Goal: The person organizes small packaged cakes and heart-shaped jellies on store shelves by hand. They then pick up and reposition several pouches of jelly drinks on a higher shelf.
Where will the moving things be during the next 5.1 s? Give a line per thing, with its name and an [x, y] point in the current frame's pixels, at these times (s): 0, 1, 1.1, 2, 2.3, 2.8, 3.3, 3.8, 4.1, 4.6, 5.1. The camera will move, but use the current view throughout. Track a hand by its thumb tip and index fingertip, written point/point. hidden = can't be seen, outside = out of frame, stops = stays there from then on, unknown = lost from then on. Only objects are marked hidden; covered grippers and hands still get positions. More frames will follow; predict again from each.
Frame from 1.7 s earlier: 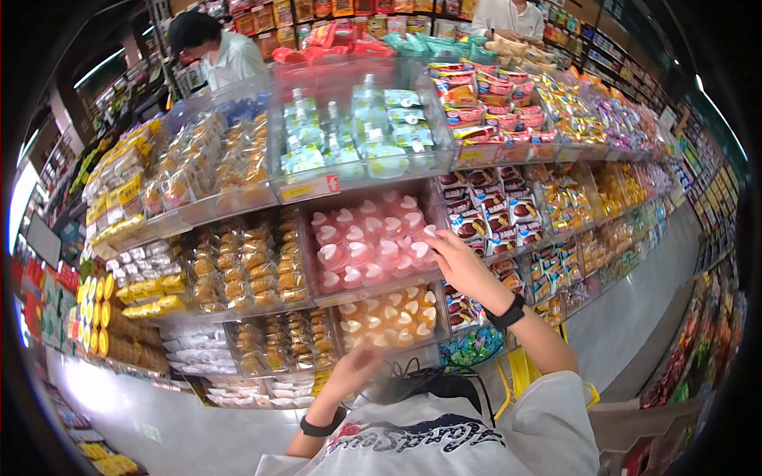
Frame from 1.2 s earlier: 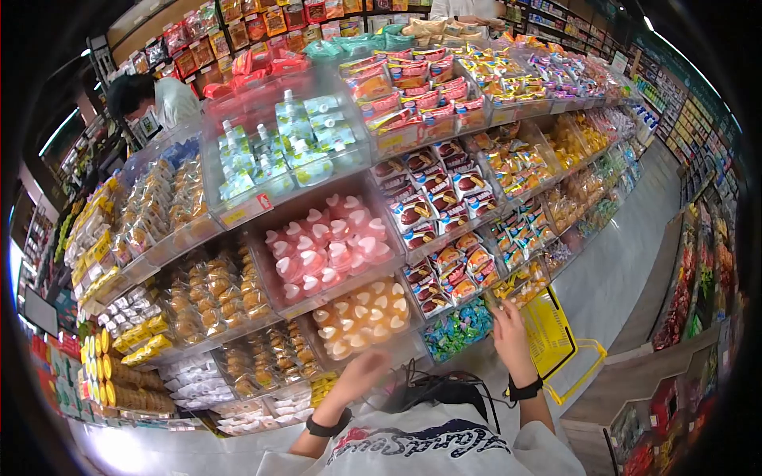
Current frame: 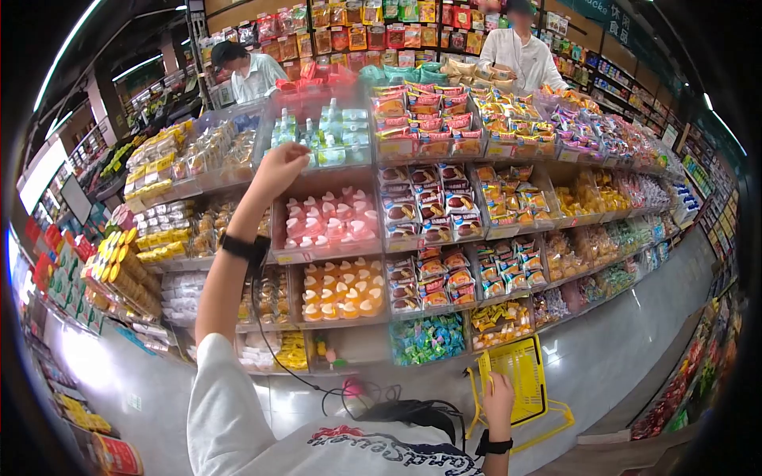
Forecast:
light blue jelly drink pouch: [332, 154] [333, 141] [332, 143] [334, 123] [397, 178] [418, 291] [406, 291] stops
left hand: [306, 159]/[306, 152] [323, 146]/[320, 145] [322, 148]/[320, 147] [318, 116]/[316, 107] [380, 179]/[380, 165] [416, 285]/[411, 278] [384, 238]/[386, 237] [330, 117]/[331, 117] [340, 139]/[337, 135] [346, 145]/[339, 140] [344, 149]/[340, 147]
right hand: [491, 384]/[492, 375] [330, 148]/[339, 150] [334, 152]/[340, 153] [347, 124]/[354, 117] [412, 177]/[412, 168] [428, 283]/[432, 279] [410, 274]/[408, 271] [361, 130]/[361, 129] [344, 132]/[351, 126] [343, 140]/[351, 132] [344, 138]/[349, 133]

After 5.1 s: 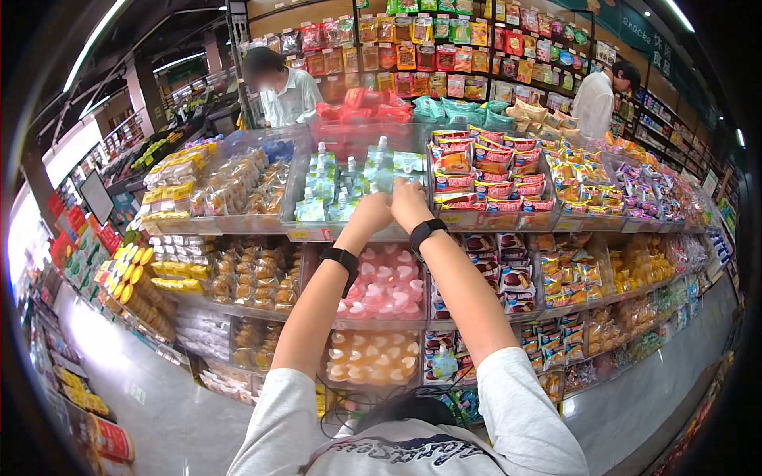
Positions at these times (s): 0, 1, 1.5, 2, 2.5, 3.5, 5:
light blue jelly drink pouch: hidden [398, 181] [403, 167] [451, 288] [490, 317] [535, 350] [543, 359]
light blue jelly drink pouch: hidden hidden [395, 184] [428, 284] [462, 318] [507, 359] [494, 370]
left hand: [394, 209]/[388, 204] [387, 205]/[382, 195] [414, 208]/[380, 150] [454, 309]/[441, 279] [477, 323]/[466, 320] [525, 349]/[518, 357] [508, 366]/[507, 369]
right hand: [394, 194]/[401, 188] [399, 167]/[398, 169] [431, 177]/[414, 166] [475, 285]/[486, 256] [488, 328]/[487, 317] [542, 352]/[539, 340] [559, 348]/[541, 351]

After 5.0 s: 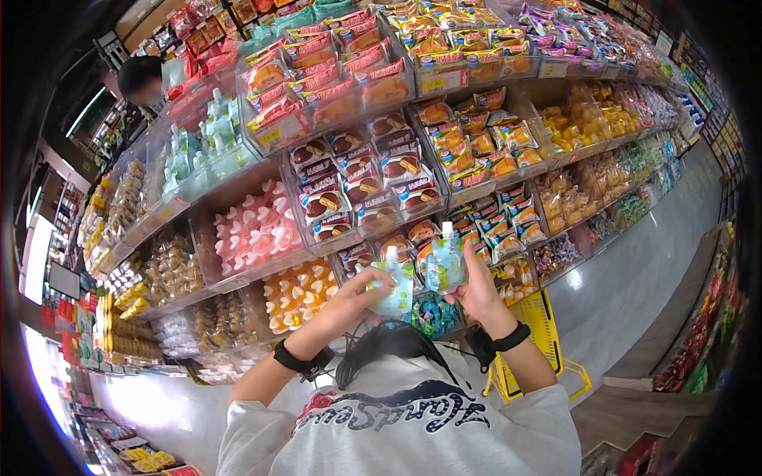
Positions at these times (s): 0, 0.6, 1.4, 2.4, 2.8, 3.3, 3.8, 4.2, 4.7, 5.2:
light blue jelly drink pouch: [392, 287] [346, 304] [383, 282] [403, 271] stops
light blue jelly drink pouch: [170, 189] [170, 189] [170, 189] [170, 189] [172, 185] [174, 181] [171, 174] [179, 229] [237, 286] [255, 333]
left hand: [387, 285]/[394, 287] [340, 300]/[345, 290] [378, 294]/[374, 259] [227, 186]/[217, 168] [176, 185]/[165, 180] [186, 181]/[175, 185] [182, 176]/[169, 167] [169, 227]/[175, 223] [229, 290]/[240, 277] [236, 348]/[251, 331]
right hand: [467, 244]/[445, 251] [441, 263]/[442, 263] [390, 294]/[387, 283] [433, 284]/[427, 287] [414, 286]/[413, 288] [298, 276]/[299, 274] [213, 234]/[216, 233] [197, 253]/[204, 222] [254, 302]/[262, 289] [261, 340]/[277, 335]

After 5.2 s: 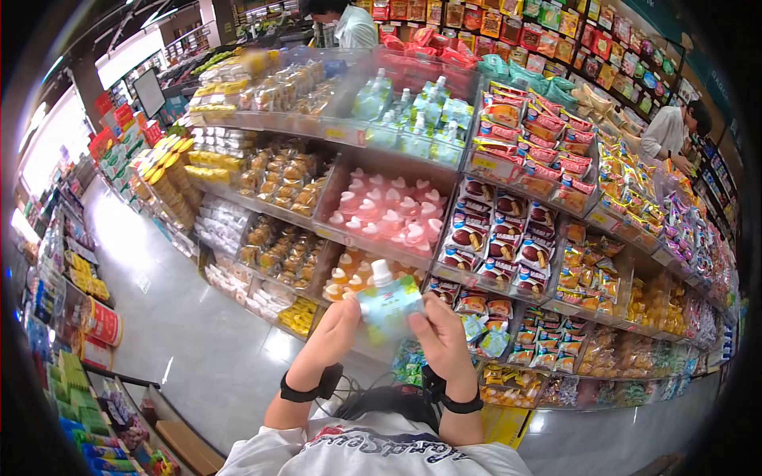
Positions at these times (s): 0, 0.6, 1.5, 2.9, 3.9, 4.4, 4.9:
light blue jelly drink pouch: [391, 306] [233, 395] [167, 426] [471, 320] stops
left hand: [365, 307]/[379, 300] [218, 388]/[231, 374] [167, 443]/[175, 424] [361, 402]/[356, 387] [331, 255]/[337, 250] [360, 90]/[360, 92] [374, 103]/[366, 99]
right hand: [409, 319]/[417, 322] [248, 406]/[247, 390] [175, 432]/[171, 415] [476, 321]/[474, 328] [480, 319]/[477, 324] [459, 318]/[460, 322] [465, 340]/[464, 344]

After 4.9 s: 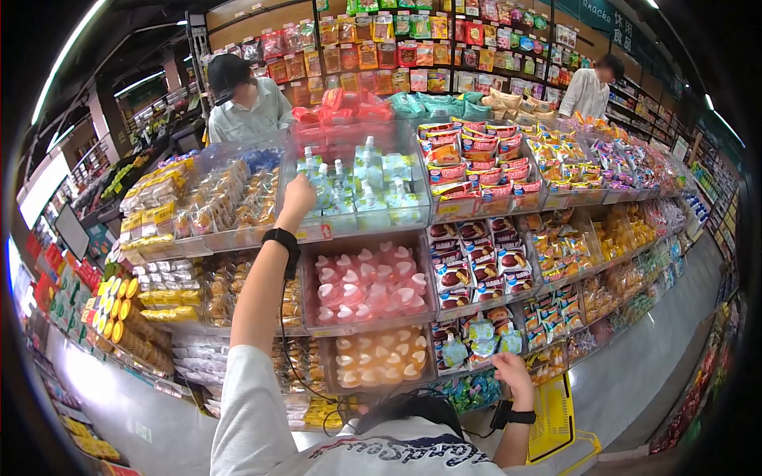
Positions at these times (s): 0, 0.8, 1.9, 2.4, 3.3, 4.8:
light blue jelly drink pouch: [317, 190] [213, 291] [191, 353] [262, 362] [465, 428] [512, 382]
light blue jelly drink pouch: hidden hidden [309, 149] [336, 277] [476, 397] [554, 352]
left hand: [314, 188]/[305, 185] [198, 303]/[193, 309] [183, 367]/[182, 367] [258, 378]/[259, 352] [462, 405]/[451, 394] [482, 376]/[488, 373]
right hand: [493, 357]/[492, 360] [318, 156]/[335, 144] [313, 141]/[304, 128] [373, 285]/[350, 264] [480, 414]/[469, 382] [559, 330]/[554, 338]

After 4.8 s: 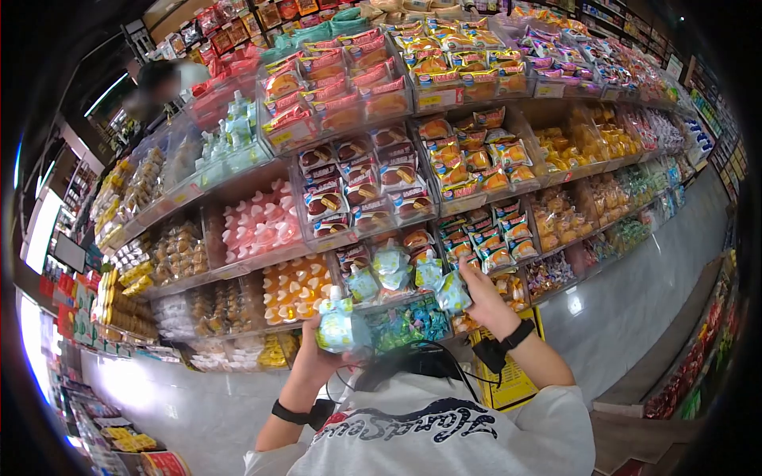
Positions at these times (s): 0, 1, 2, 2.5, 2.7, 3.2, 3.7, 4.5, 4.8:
light blue jelly drink pouch: [341, 327] [339, 298] [409, 252] [403, 257] [403, 257] [403, 257] [403, 257] hidden hidden
light blue jelly drink pouch: [454, 292] [466, 258] [548, 322] [502, 301] [467, 296] [443, 289] [433, 298] [374, 273] [364, 268]
left hand: [315, 315]/[337, 312] [323, 289]/[337, 291] [403, 248]/[393, 243] [420, 272]/[416, 264] [458, 306]/[451, 294] [436, 302]/[429, 296] [421, 304]/[420, 299] [372, 272]/[367, 273] [361, 277]/[358, 275]
right hand: [459, 263]/[454, 272] [478, 256]/[474, 250] [551, 329]/[554, 320] [500, 315]/[512, 290] [464, 317]/[473, 283] [448, 320]/[443, 304] [441, 318]/[440, 310] [442, 317]/[440, 318] [446, 326]/[444, 326]

